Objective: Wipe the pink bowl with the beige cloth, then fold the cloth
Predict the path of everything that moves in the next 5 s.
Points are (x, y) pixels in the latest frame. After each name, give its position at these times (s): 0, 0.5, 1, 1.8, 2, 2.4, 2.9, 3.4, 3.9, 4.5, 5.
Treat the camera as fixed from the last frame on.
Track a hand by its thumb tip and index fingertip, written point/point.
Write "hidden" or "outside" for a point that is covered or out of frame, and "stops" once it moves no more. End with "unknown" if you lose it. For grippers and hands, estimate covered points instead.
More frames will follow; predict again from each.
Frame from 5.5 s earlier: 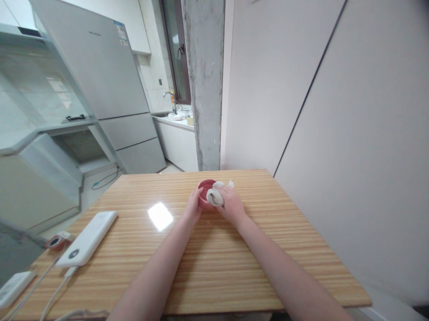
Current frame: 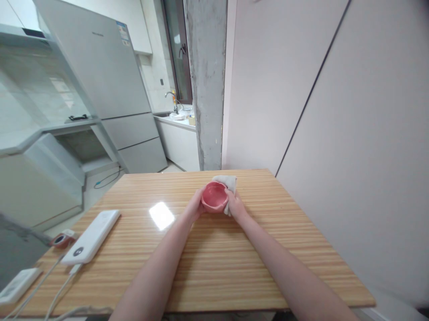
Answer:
pink bowl: (214, 197) (218, 193) (211, 190) (205, 190) (197, 186) (212, 188) (268, 179) (270, 181) stops
beige cloth: (229, 187) (232, 185) (224, 201) (216, 206) (214, 207) (214, 210) (223, 201) (223, 200) (220, 195) (212, 192) (213, 197)

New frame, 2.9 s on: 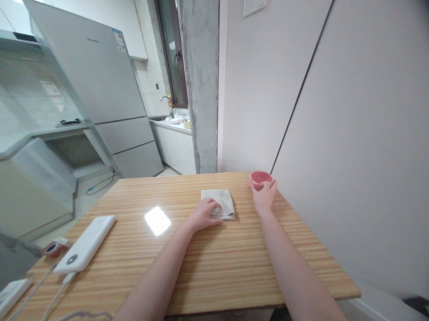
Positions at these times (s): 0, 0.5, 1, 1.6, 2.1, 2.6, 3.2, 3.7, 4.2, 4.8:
beige cloth: (219, 203) (219, 202) (216, 197) (208, 194) (210, 200) (211, 201) stops
left hand: (222, 222)/(221, 209) (216, 219)/(221, 214) (215, 204)/(213, 206) (209, 193)/(210, 192) (184, 191)/(182, 190) (186, 196)/(185, 199) (189, 194)/(188, 197) (185, 199)/(185, 194) (186, 201)/(184, 198) (192, 202)/(186, 194)
right hand: (252, 186)/(258, 184) (254, 188)/(261, 185) (251, 184)/(260, 176) (207, 202)/(210, 194) (235, 190)/(233, 189) (238, 192)/(238, 190) (236, 191)/(237, 194) (237, 192)/(237, 194) (237, 192)/(237, 193) (239, 199)/(239, 190)

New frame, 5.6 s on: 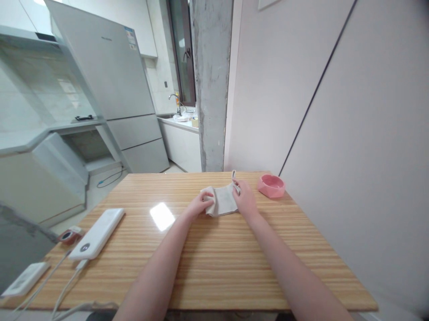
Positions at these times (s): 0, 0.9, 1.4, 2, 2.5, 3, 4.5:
beige cloth: (222, 199) (219, 201) (214, 206) (213, 207) (256, 217) (284, 221) (293, 224)
left hand: (212, 202)/(212, 198) (204, 194)/(204, 197) (203, 194)/(201, 192) (203, 196)/(204, 195) (202, 191)/(201, 196) (205, 189)/(199, 199) (215, 203)/(219, 205)
right hand: (234, 190)/(231, 182) (207, 208)/(204, 202) (216, 204)/(218, 194) (211, 206)/(213, 194) (248, 212)/(249, 206) (274, 216)/(275, 211) (212, 200)/(208, 201)

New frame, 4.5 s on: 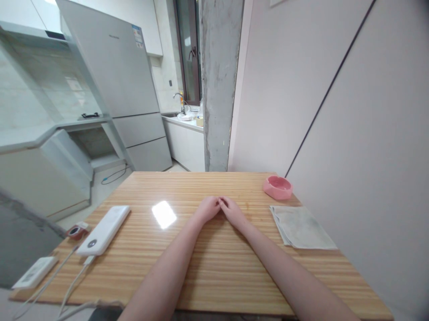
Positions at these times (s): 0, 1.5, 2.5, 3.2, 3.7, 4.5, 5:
pink bowl: (278, 187) (277, 185) (219, 189) (159, 188) stops
beige cloth: (300, 226) (300, 226) (300, 226) (300, 226) (279, 221) (247, 212) (235, 220)
left hand: (221, 203)/(224, 205) (225, 203)/(217, 211) (218, 202)/(214, 196) (170, 191)/(160, 190) (217, 196)/(220, 190) (232, 208)/(226, 192) (227, 210)/(228, 203)
right hand: (218, 200)/(214, 200) (265, 190)/(272, 181) (227, 201)/(227, 190) (236, 200)/(237, 189) unknown

